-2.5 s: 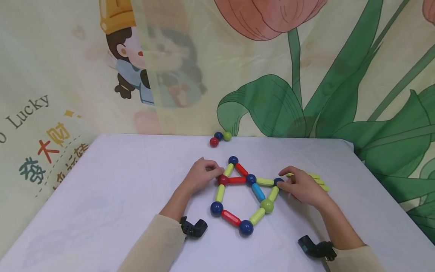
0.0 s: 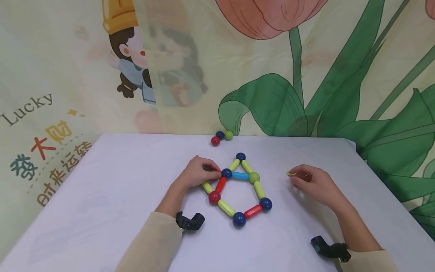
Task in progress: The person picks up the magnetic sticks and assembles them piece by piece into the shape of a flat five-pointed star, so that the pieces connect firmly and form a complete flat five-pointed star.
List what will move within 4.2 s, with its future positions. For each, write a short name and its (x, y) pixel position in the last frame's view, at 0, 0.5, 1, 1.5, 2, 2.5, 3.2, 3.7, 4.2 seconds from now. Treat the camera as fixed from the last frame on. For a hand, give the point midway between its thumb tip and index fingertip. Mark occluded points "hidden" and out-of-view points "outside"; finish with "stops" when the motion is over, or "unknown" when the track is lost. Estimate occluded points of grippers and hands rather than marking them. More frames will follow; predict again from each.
red magnetic stick: hidden (303, 185) (304, 189) (303, 182) (282, 175) (268, 176) (262, 178) stops
left hand: (220, 174) (217, 175) (210, 179) stops
right hand: (290, 178) (307, 188) (306, 192) (304, 188) (283, 179) (268, 178) (263, 181) (274, 178) (292, 181)

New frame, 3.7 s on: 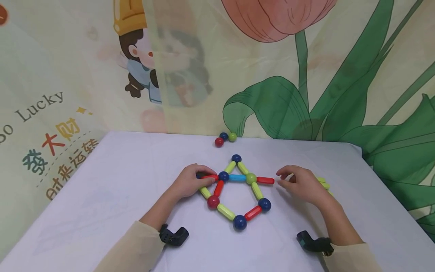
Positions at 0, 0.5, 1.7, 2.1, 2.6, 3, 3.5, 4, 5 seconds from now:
lime-green magnetic stick: hidden hidden (321, 194) (318, 192) (307, 187) (288, 192) (278, 199) (275, 196) (273, 196)
right hand: (277, 181) (294, 184) (322, 196) (319, 195) (306, 191) (287, 194) (276, 200) (275, 193) (270, 164)

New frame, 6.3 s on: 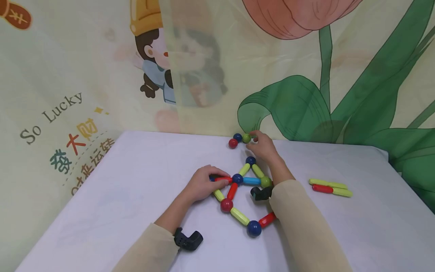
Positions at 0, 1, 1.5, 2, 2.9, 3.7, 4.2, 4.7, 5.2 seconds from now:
lime-green magnetic ball: (247, 138) (248, 141) (251, 141) (258, 135) (277, 143) (295, 165) (301, 178) (300, 190) (297, 192)
right hand: (248, 139) (248, 141) (252, 140) (258, 135) (277, 141) (293, 163) (298, 176) (297, 190) (295, 192)

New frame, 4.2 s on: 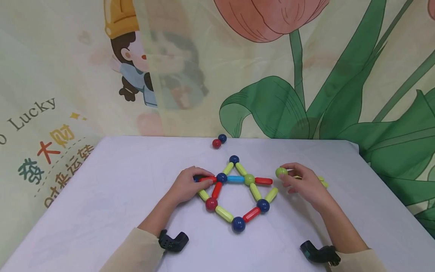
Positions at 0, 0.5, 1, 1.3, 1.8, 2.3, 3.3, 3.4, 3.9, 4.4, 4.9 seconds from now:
red magnetic stick: (264, 181) (264, 181) (264, 181) (264, 181) (263, 183) (264, 184) (256, 173) (254, 173) (248, 169) (240, 167) (230, 167)
lime-green magnetic stick: (271, 195) (271, 195) (271, 195) (271, 195) (271, 195) (271, 195) (267, 181) (265, 181) (261, 174) (252, 171) (242, 169)
lime-green magnetic ball: (281, 173) (281, 185) (279, 187) (279, 186) (278, 186) (278, 186) (268, 171) (266, 170) (258, 164) (248, 161) (236, 160)
left hand: (212, 180) (212, 180) (212, 180) (212, 180) (212, 180) (212, 180) (209, 180) (210, 180) (211, 180) (208, 170) (209, 176)
right hand: (279, 172) (279, 185) (277, 187) (274, 184) (272, 185) (272, 184) (267, 189) (266, 190) (266, 185) (262, 184) (260, 185)

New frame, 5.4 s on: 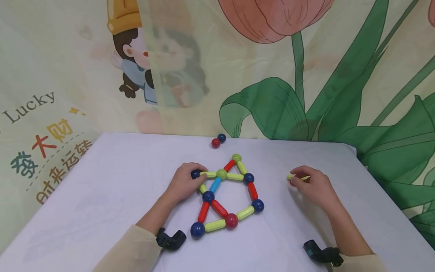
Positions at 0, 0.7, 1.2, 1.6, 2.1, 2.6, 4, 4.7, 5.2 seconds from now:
red magnetic stick: (300, 184) (297, 184) (290, 181) (274, 180) (262, 179) stops
lime-green magnetic stick: (315, 183) (315, 183) (315, 183) (315, 183) (315, 183) (315, 183) hidden (307, 182) (305, 180)
joined pair of lime-green magnetic sticks: (302, 178) (302, 178) (301, 171) (300, 168) stops
right hand: (291, 178) (299, 188) (288, 186) (272, 185) (262, 183) (262, 184) (293, 175) (312, 183) (308, 183)

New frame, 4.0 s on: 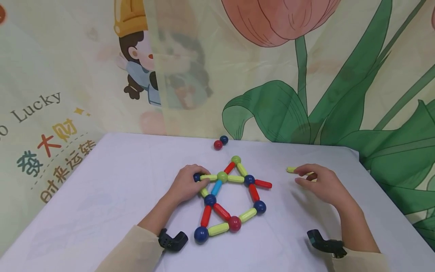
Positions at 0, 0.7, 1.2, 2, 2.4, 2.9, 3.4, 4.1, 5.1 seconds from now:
lime-green magnetic stick: hidden (310, 185) (307, 183) (308, 185) (306, 181) (300, 179) (282, 192) (274, 199) (271, 200)
right hand: (295, 178) (315, 187) (310, 186) (309, 188) (306, 184) (298, 180) (282, 192) (273, 200) (272, 197)

